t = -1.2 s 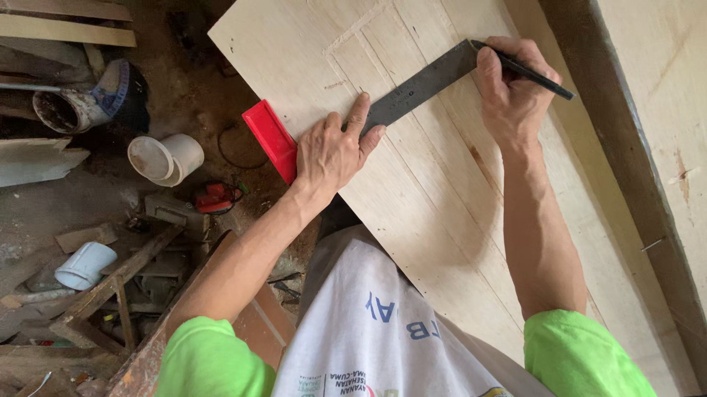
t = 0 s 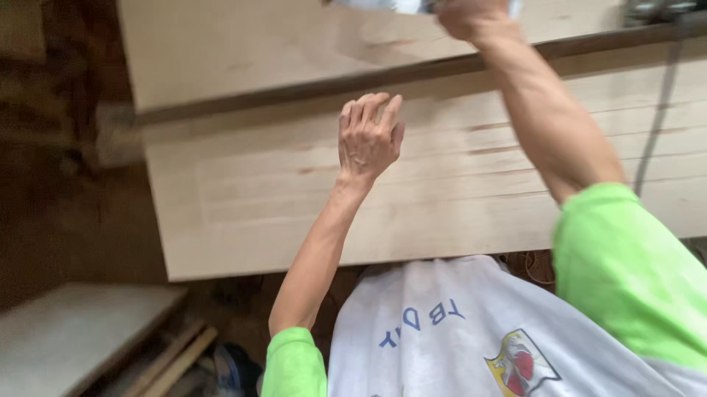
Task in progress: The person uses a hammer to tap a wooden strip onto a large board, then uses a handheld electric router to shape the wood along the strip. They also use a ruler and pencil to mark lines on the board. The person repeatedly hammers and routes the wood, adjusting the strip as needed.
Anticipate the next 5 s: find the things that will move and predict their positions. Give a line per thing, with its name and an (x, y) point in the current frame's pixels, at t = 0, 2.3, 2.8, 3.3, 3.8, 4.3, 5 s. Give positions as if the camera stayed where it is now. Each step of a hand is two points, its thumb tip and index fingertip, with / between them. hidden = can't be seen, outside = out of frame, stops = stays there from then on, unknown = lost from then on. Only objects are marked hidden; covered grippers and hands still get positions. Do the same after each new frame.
try square with red handle: (376, 4) (324, 40) stops
claw hammer: hidden (633, 120) (254, 224) (127, 249) (58, 242) (175, 216) (646, 292)
long dark wooden strip: (442, 68) (405, 112) (377, 131) (341, 160) (300, 153) (359, 155) (536, 99)
left hand: (400, 125)/(398, 96) (283, 173)/(263, 199) (209, 164)/(171, 211) (230, 181)/(224, 182) (236, 184)/(239, 177) (209, 196)/(226, 212) (523, 218)/(514, 229)
right hand: (437, 3)/(443, 10) (567, 132)/(555, 113) (231, 227)/(226, 215) (101, 248)/(94, 235) (26, 244)/(6, 232) (152, 218)/(130, 193) (638, 271)/(665, 237)

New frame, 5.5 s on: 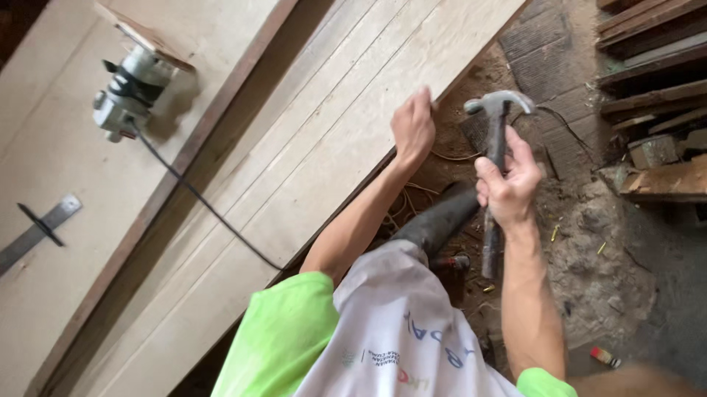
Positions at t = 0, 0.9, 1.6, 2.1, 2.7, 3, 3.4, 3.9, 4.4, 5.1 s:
claw hammer: (495, 179) outside outside outside outside outside outside outside outside outside
long dark wooden strip: (171, 182) (317, 11) (391, 18) (409, 15) (398, 26) (375, 68) (418, 19) (384, 44) (377, 73) (220, 127)
left hand: (422, 90)/(433, 113) outside outside outside outside outside outside outside outside (515, 9)/(499, 30)
right hand: (479, 163)/(501, 127) outside outside outside outside outside outside outside outside outside

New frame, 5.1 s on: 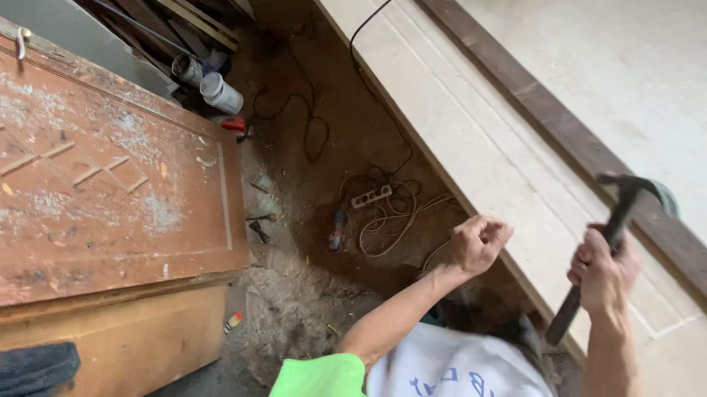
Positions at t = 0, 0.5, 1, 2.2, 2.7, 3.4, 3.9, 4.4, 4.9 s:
claw hammer: (602, 251) (399, 138) outside outside outside outside outside outside outside
long dark wooden strip: (541, 108) (541, 108) (541, 108) (351, 18) (345, 24) (345, 24) (345, 23) outside (383, 0)
left hand: (508, 227)/(499, 225) (338, 168)/(337, 165) (261, 4)/(262, 7) outside outside outside outside outside outside
right hand: (589, 233)/(589, 231) (368, 116)/(379, 120) outside outside outside outside outside outside outside

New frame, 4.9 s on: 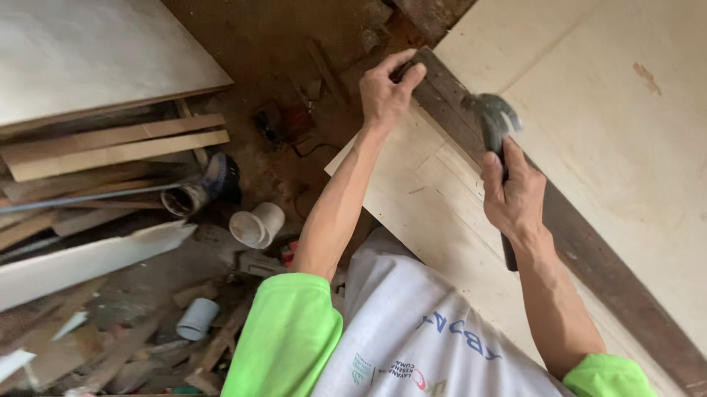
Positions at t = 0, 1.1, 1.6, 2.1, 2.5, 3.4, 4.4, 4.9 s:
claw hammer: (500, 174) (480, 142) (481, 145) (585, 293) outside outside outside outside
long dark wooden strip: (574, 237) (584, 242) (594, 242) (670, 305) (670, 305) (670, 305) outside outside
left hand: (423, 69)/(413, 56) (428, 69)/(419, 55) (429, 61)/(423, 46) (527, 158)/(520, 135) outside outside outside outside
right hand: (489, 157)/(497, 140) (467, 126)/(483, 98) (473, 130)/(480, 105) (575, 281)/(618, 278) outside outside outside outside

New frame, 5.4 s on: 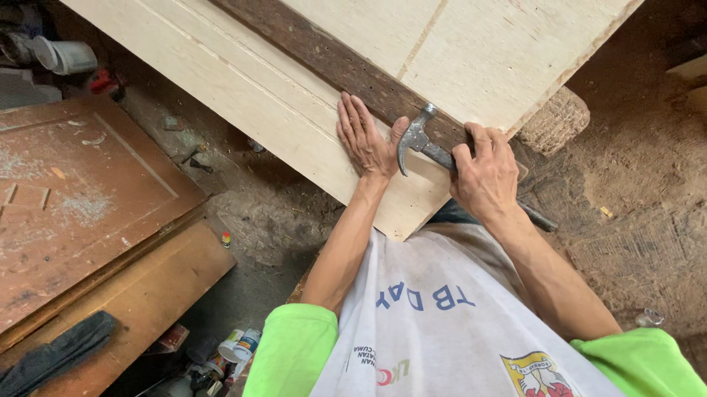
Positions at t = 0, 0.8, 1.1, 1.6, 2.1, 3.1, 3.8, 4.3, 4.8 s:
claw hammer: (470, 174) (523, 202) (515, 210) (520, 150) (462, 1) outside outside stops
long dark wooden strip: (337, 64) (438, 117) (443, 111) (292, 13) outside stops
left hand: (405, 120)/(352, 96) (415, 110)/(381, 75) (419, 107)/(380, 73) (413, 111)/(375, 72) (327, 20)/(280, 13) (331, 17)/(286, 8) (222, 45)/(194, 15) outside outside
right hand: (456, 168)/(459, 150) (512, 204)/(512, 179) (502, 223)/(498, 202) (508, 167)/(519, 145) outside outside outside outside outside

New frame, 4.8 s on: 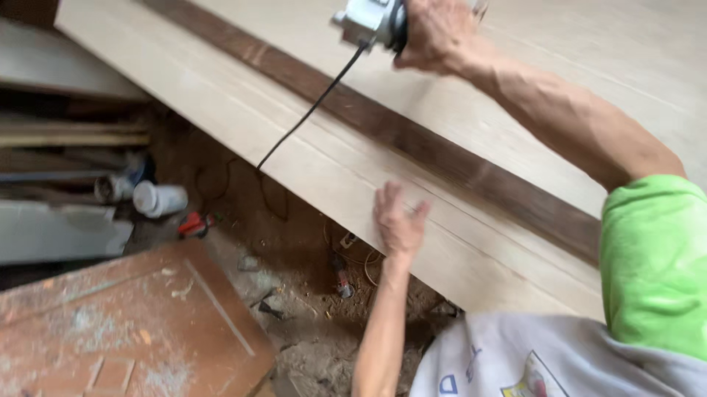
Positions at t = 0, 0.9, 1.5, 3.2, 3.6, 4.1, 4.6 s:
handheld electric router: (400, 20) outside outside outside outside outside outside
left hand: (436, 200)/(403, 184) outside outside outside outside outside (587, 226)/(543, 217)
right hand: (401, 57)/outside outside outside outside outside outside outside

